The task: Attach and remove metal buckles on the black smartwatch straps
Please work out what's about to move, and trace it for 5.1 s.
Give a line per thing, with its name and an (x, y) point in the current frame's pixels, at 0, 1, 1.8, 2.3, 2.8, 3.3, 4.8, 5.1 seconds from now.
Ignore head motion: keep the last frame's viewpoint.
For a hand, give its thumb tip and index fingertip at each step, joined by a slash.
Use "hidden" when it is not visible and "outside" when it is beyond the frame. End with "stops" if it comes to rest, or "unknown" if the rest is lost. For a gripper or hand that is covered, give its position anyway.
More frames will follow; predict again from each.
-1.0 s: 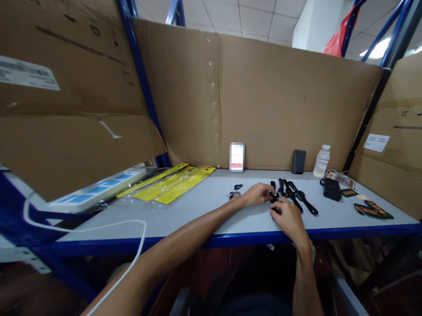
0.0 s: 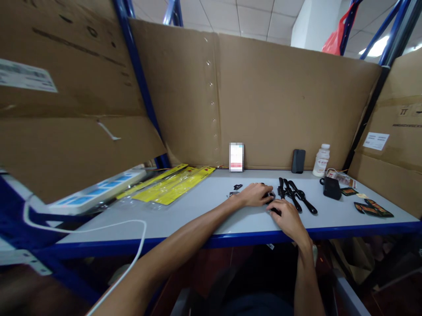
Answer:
left hand: (271, 197)/(268, 197) (270, 194)/(269, 195) (268, 197)/(272, 195) (269, 193)/(271, 193) (271, 194)/(267, 197) (270, 194)/(266, 198) (268, 195)/(266, 198) (257, 193)/(259, 191)
right hand: (272, 211)/(264, 211) (273, 211)/(263, 211) (274, 213)/(263, 210) (273, 213)/(263, 211) (272, 213)/(263, 210) (272, 212)/(263, 210) (274, 212)/(263, 210) (280, 211)/(273, 200)

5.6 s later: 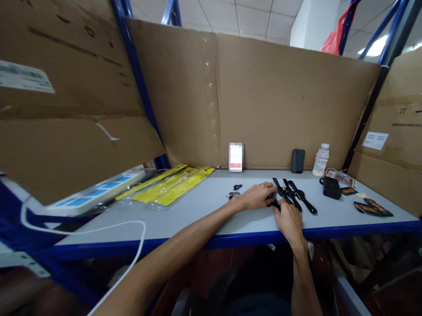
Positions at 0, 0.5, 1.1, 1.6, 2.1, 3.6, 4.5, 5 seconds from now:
black smartwatch strap: (272, 198) (285, 185) (312, 186) (307, 196) stops
black smartwatch strap: (281, 190) (281, 190) (281, 190) (281, 190) (281, 192) (272, 203) (272, 203) (268, 201)
left hand: (271, 199)/(276, 196) (266, 198)/(270, 199) (279, 210)/(287, 208) (259, 197)/(264, 197) (272, 208)/(277, 202) (272, 194)/(268, 198) (273, 196)/(274, 197) (269, 193)/(267, 195)
right hand: (277, 207)/(278, 206) (289, 198)/(288, 196) (315, 198)/(316, 197) (317, 203)/(316, 196) (289, 201)/(285, 195) (273, 210)/(275, 212) (271, 220)/(270, 211) (272, 214)/(268, 208)

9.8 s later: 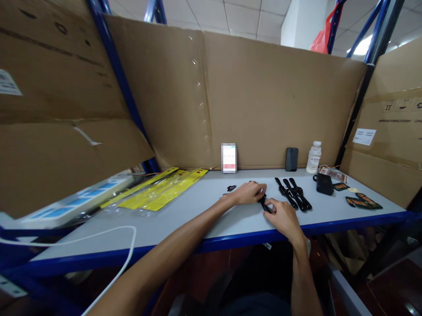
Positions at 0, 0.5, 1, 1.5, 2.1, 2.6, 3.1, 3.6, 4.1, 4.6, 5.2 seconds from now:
black smartwatch strap: (262, 199) (263, 199) (264, 199) (264, 197) (263, 196) (261, 197) (257, 199) (256, 200) (260, 195) (302, 184) (311, 192)
left hand: (260, 194)/(263, 195) (261, 194)/(264, 195) (265, 193)/(263, 195) (262, 191)/(263, 192) (245, 188)/(248, 187) (259, 192)/(263, 194) (258, 197)/(261, 197) (242, 180)/(248, 181) (244, 180)/(250, 181) (251, 187)/(256, 184) (255, 191)/(257, 185)
right hand: (266, 212)/(264, 207) (266, 211)/(264, 207) (266, 211)/(264, 206) (267, 210)/(266, 204) (267, 210)/(266, 205) (273, 207)/(272, 202) (268, 207)/(271, 206) (267, 209)/(272, 207) (269, 205)/(272, 208) (309, 198)/(305, 204) (315, 200)/(315, 195)

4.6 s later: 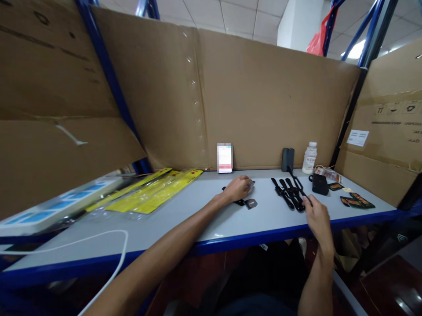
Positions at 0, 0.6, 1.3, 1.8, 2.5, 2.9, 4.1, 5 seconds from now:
black smartwatch strap: (298, 184) (306, 192) (304, 193) (301, 190) stops
black smartwatch strap: (280, 191) (280, 191) (280, 191) (280, 191) (279, 191) (270, 193) (269, 205) (267, 203)
left hand: (247, 187)/(253, 185) (251, 192)/(253, 185) (249, 191)/(253, 186) (250, 191)/(253, 185) (261, 195)/(259, 185) (249, 187)/(251, 181) (275, 199)/(265, 199) (265, 199)/(264, 202)
right hand: (304, 198)/(301, 204) (311, 200)/(311, 195) (310, 208)/(311, 205) (313, 200)/(312, 194) (285, 208)/(279, 197) (281, 215)/(268, 202) (267, 218)/(270, 214) (264, 220)/(262, 218)

